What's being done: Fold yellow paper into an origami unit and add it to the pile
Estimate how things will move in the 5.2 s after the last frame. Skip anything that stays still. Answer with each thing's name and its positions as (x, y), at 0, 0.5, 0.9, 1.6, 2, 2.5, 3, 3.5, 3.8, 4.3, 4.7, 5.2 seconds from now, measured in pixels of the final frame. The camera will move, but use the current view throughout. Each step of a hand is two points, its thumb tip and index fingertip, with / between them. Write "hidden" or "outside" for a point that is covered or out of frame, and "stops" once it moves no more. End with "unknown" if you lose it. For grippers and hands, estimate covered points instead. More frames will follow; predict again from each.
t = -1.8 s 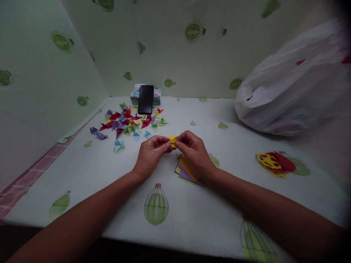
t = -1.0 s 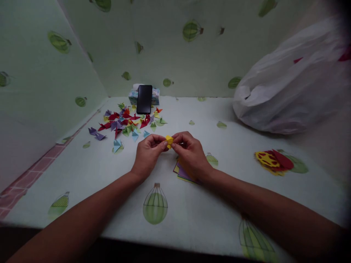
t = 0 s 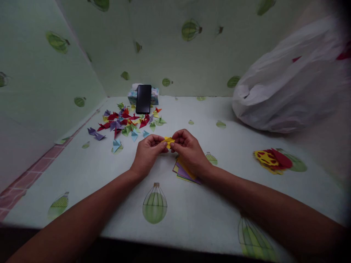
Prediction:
right hand: (170, 144)/(174, 140) (171, 143)/(175, 139) (169, 144)/(174, 141) (174, 142)/(173, 144) (173, 142)/(174, 143) (175, 144)/(172, 146) (175, 144)/(172, 145) (174, 143)/(173, 145) (170, 142)/(171, 143) (174, 141)/(174, 145) (172, 141)/(173, 145) (168, 145)/(172, 150)

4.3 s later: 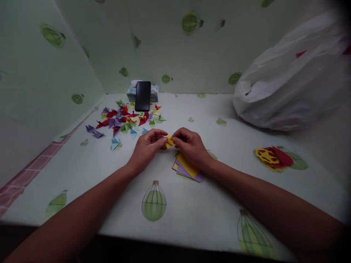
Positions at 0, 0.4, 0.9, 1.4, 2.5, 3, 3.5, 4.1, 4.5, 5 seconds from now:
left hand: (169, 139)/(167, 136) (170, 141)/(168, 141) (167, 138)/(161, 133) (170, 137)/(167, 142) (169, 137)/(164, 141) (168, 138)/(166, 141) (169, 138)/(166, 143) (170, 140)/(166, 143) (170, 140)/(168, 144) (171, 140)/(170, 140)

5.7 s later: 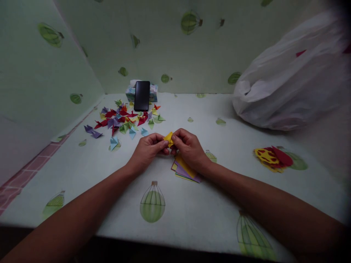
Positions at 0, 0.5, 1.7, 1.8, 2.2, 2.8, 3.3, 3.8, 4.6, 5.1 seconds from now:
small folded yellow paper: (169, 139) (168, 140) (166, 146) (168, 144) (166, 143) stops
right hand: (170, 136)/(173, 142) (169, 138)/(172, 144) (167, 143)/(171, 149) (167, 141)/(173, 147) (166, 142)/(172, 147) (168, 139)/(172, 144) (168, 140)/(172, 145) (167, 140)/(172, 145) stops

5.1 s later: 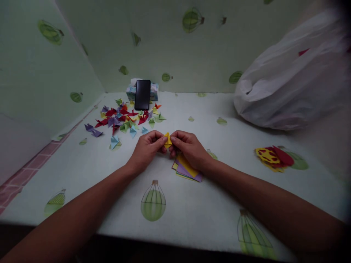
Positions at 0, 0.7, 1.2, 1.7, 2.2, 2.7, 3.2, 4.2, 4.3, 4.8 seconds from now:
left hand: (169, 137)/(166, 142) (170, 137)/(166, 142) (168, 137)/(163, 139) (168, 140)/(166, 133) (167, 138)/(164, 137) stops
right hand: (169, 138)/(170, 144) (167, 140)/(172, 146) (165, 145)/(170, 143) (170, 144)/(170, 144) (170, 144)/(173, 147) (170, 138)/(171, 142) stops

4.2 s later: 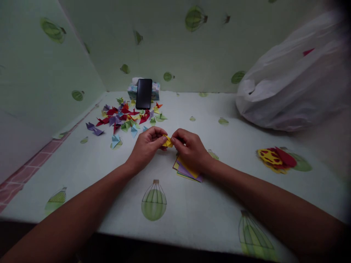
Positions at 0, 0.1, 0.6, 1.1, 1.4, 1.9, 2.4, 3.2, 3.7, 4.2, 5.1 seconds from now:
small folded yellow paper: (167, 142) (167, 142) (167, 143) (167, 145) (167, 145) (168, 140) (169, 135) (169, 138) (170, 142) (170, 135) (169, 135)
right hand: (173, 139)/(174, 145) (173, 139)/(175, 145) (172, 139)/(173, 146) (172, 141)/(173, 146) (170, 142)/(173, 148) (172, 139)/(172, 144) (171, 141)/(172, 145) (170, 138)/(173, 140) (171, 138)/(174, 141) (173, 135)/(175, 132) (172, 138)/(171, 138)

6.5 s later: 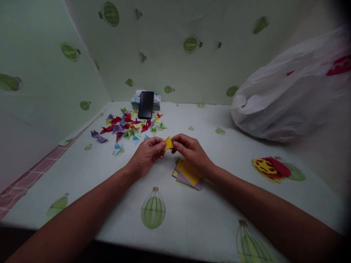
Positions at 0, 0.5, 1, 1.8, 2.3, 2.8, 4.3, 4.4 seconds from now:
small folded yellow paper: (168, 143) (169, 147) (170, 148) (170, 152) (169, 151) (168, 150) stops
left hand: (168, 143)/(164, 146) (170, 146)/(167, 144) (172, 147)/(169, 146) (173, 148)/(171, 149) (170, 146)/(170, 148) (169, 143)/(169, 148) (166, 141)/(167, 145) (167, 141)/(167, 145)
right hand: (171, 143)/(171, 145) (171, 146)/(171, 136) (171, 145)/(174, 147) (172, 147)/(171, 150) (176, 147)/(171, 151) (174, 147)/(171, 148) stops

